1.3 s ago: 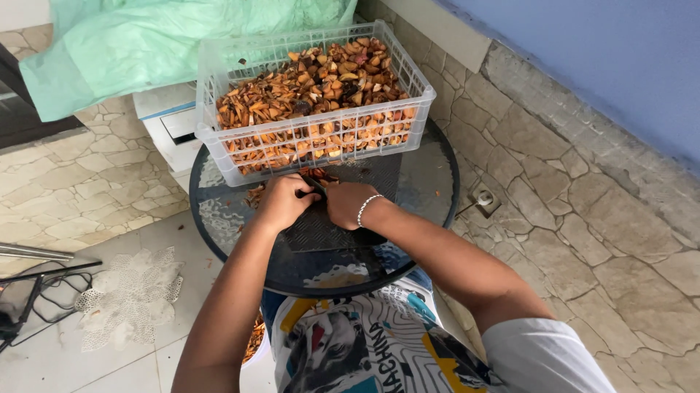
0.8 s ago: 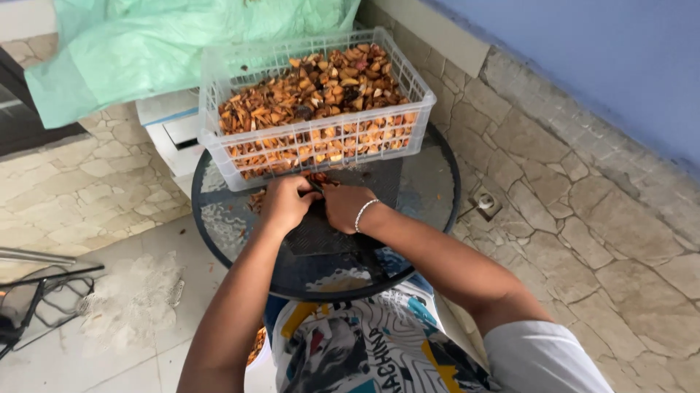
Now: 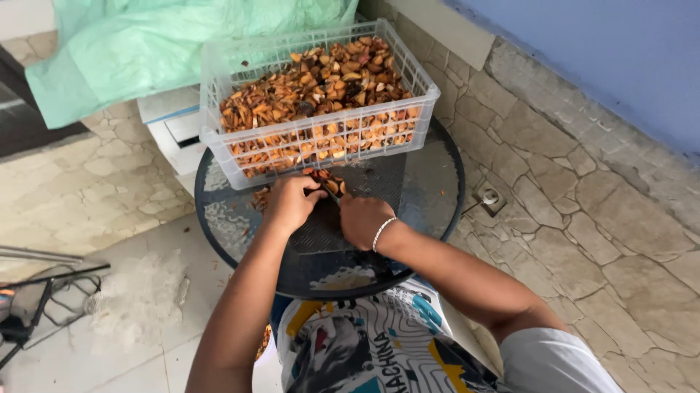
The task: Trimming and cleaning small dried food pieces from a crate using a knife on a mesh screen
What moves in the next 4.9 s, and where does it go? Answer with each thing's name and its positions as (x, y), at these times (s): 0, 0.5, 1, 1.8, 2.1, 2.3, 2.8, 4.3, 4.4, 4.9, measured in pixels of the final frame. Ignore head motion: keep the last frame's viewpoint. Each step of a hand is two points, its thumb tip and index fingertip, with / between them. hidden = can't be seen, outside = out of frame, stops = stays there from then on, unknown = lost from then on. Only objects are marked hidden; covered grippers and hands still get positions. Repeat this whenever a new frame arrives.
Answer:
right hand: (351, 222)/(355, 205) (352, 218)/(354, 205) (337, 204)/(350, 205) (348, 206)/(361, 205) (341, 210)/(355, 207) (339, 212)/(354, 208) (339, 212)/(353, 208) (340, 212)/(350, 205) (340, 216)/(352, 208) (353, 214)/(365, 210)

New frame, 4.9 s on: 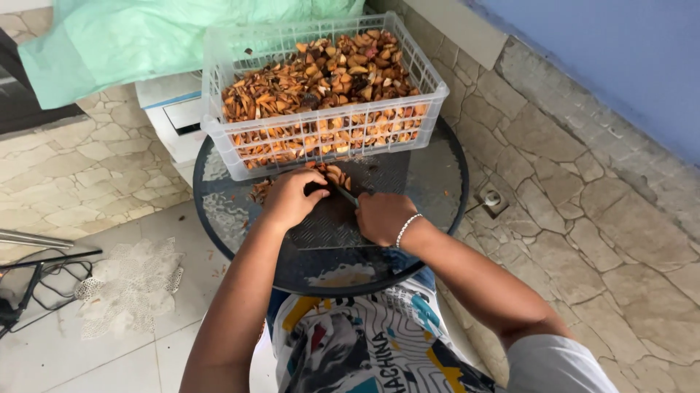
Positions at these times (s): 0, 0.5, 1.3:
right hand: (357, 214)/(370, 210) (352, 208)/(365, 206) (341, 212)/(354, 211)

